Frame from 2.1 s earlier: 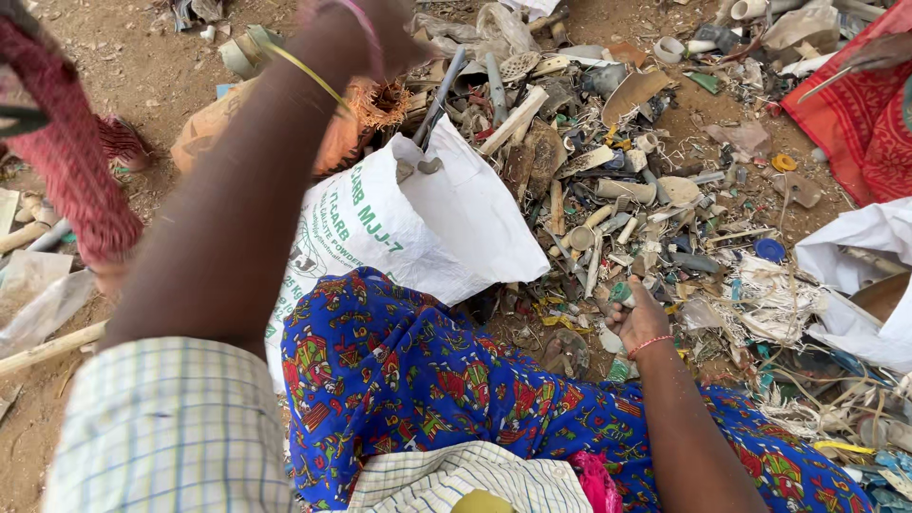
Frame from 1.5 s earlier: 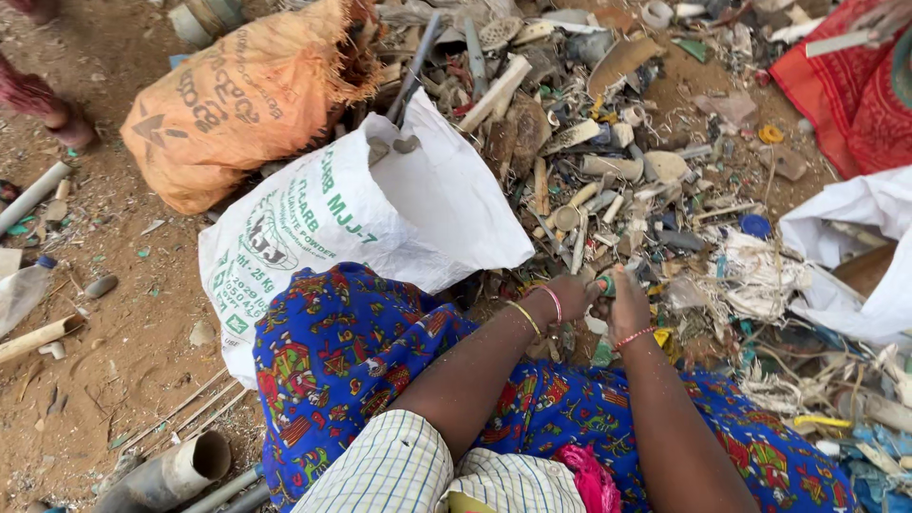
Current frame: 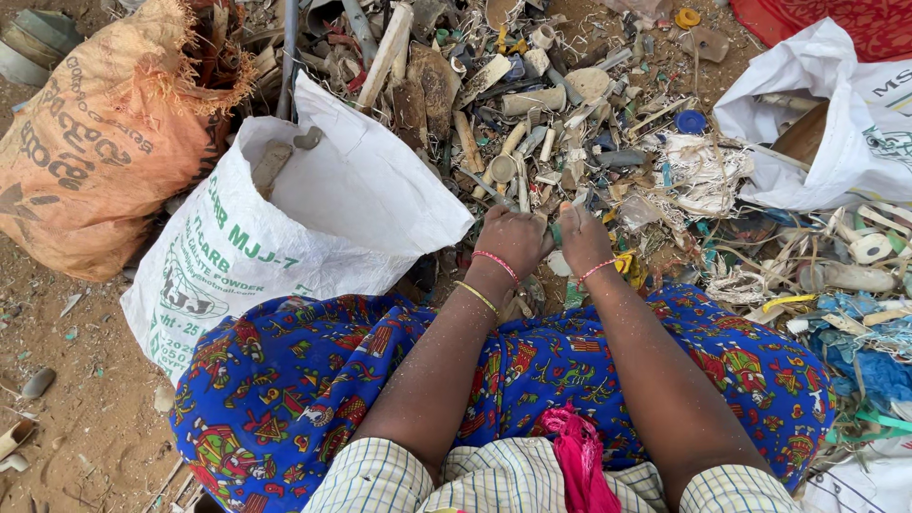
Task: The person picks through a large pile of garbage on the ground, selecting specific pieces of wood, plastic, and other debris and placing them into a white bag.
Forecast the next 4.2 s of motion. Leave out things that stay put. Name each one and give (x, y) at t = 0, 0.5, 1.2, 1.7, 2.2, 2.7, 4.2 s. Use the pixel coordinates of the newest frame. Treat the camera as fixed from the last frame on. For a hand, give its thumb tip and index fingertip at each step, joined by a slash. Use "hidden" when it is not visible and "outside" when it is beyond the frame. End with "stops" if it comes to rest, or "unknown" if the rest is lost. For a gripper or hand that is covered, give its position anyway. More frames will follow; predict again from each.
small green and white plastic pipe fitting: (556, 232) (568, 224) (569, 217) (566, 217) (571, 233) (572, 233) (502, 260)
left hand: (551, 233)/(533, 235) (553, 224)/(544, 245) (561, 221)/(554, 236) (562, 220)/(557, 239) (560, 222)/(555, 248) (553, 215)/(551, 245) (483, 177)/(490, 179)
right hand: (565, 204)/(565, 218) (586, 193)/(569, 216) (592, 191)/(574, 222) (577, 217)/(568, 205) (590, 194)/(557, 211) (591, 194)/(560, 213) (522, 242)/(519, 233)

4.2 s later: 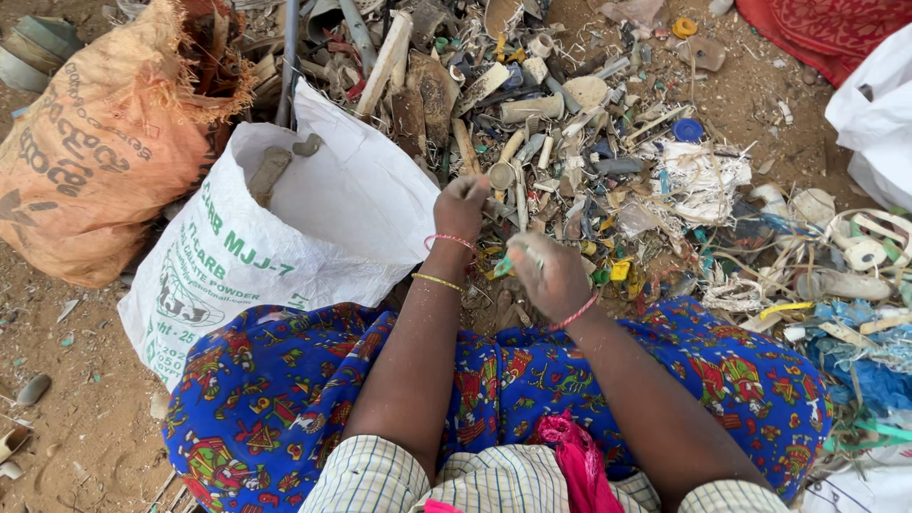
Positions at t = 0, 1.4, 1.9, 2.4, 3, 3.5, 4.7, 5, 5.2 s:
small green and white plastic pipe fitting: (506, 264) (577, 229) (584, 231) (593, 256) (605, 267) (611, 266) (580, 219) (570, 210) (562, 220)
left hand: (487, 180)/(494, 182) (583, 232)/(571, 251) (583, 238)/(568, 266) (596, 269)/(571, 297) (606, 283)/(581, 309) (588, 253)/(566, 285) (573, 215)/(572, 201) (559, 215)/(550, 215) (561, 226)/(548, 227)
right hand: (525, 246)/(523, 236) (596, 211)/(568, 227) (605, 242)/(561, 236) (605, 273)/(560, 258) (639, 285)/(569, 283) (638, 282)/(584, 292) (592, 205)/(575, 205) (577, 211)/(568, 204) (570, 211)/(572, 211)

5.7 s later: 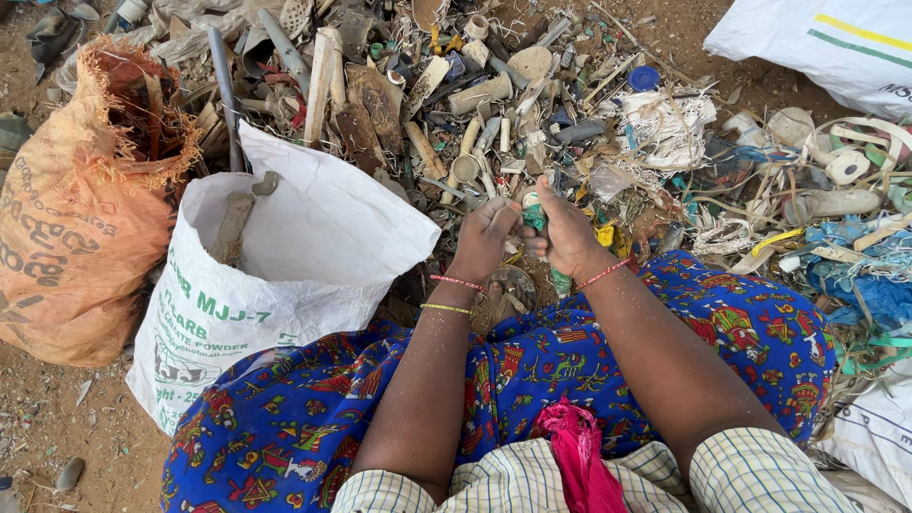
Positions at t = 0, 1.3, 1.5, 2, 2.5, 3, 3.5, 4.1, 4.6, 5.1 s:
small green and white plastic pipe fitting: (534, 211) (536, 158) (301, 253) hidden hidden hidden hidden hidden hidden hidden
curved brown broken pipe piece: (368, 114) (368, 114) (368, 114) (368, 114) (363, 110) (553, 180) (543, 170) (531, 181) (484, 169) (476, 154)
left hand: (513, 205)/(515, 218) (483, 238)/(475, 228) (477, 246)/(468, 247) (470, 238)/(465, 247) (474, 240)/(466, 246) (491, 226)/(476, 226) (509, 238)/(499, 230) (537, 230)/(505, 217) (505, 194)/(496, 212) (491, 208)/(448, 178)
right hand: (546, 179)/(523, 204) (529, 168)/(538, 155) (448, 187)/(445, 163) (436, 164)/(440, 147) (385, 138)/(423, 112) (571, 181)/(596, 166) (567, 171)/(577, 171) (548, 201)/(542, 192) (556, 285)/(540, 269) (539, 243)/(536, 230)

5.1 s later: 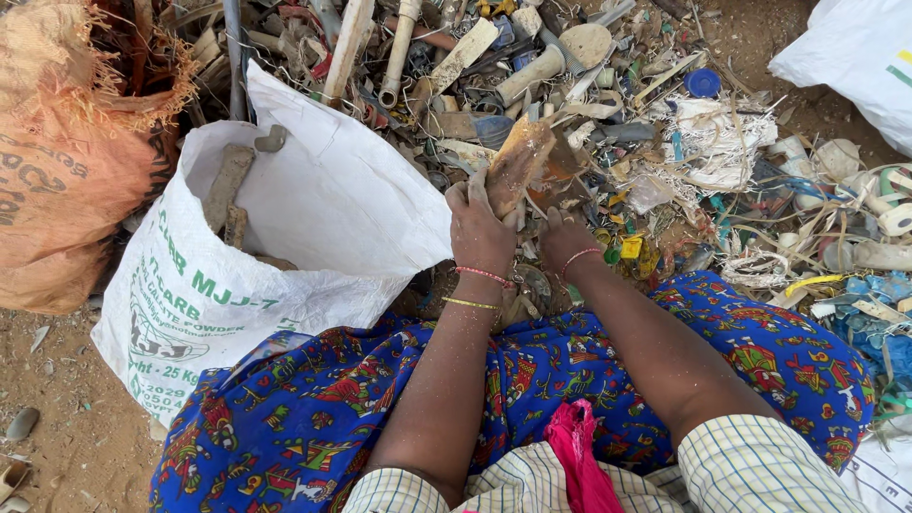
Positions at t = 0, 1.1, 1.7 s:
curved brown broken pipe piece: (530, 164) (520, 165) (527, 104)
left hand: (518, 207)/(477, 167) (526, 211)/(532, 167) (483, 209)/(440, 182)
right hand: (550, 239)/(549, 225) (594, 153)/(584, 126) (561, 107)/(564, 84)

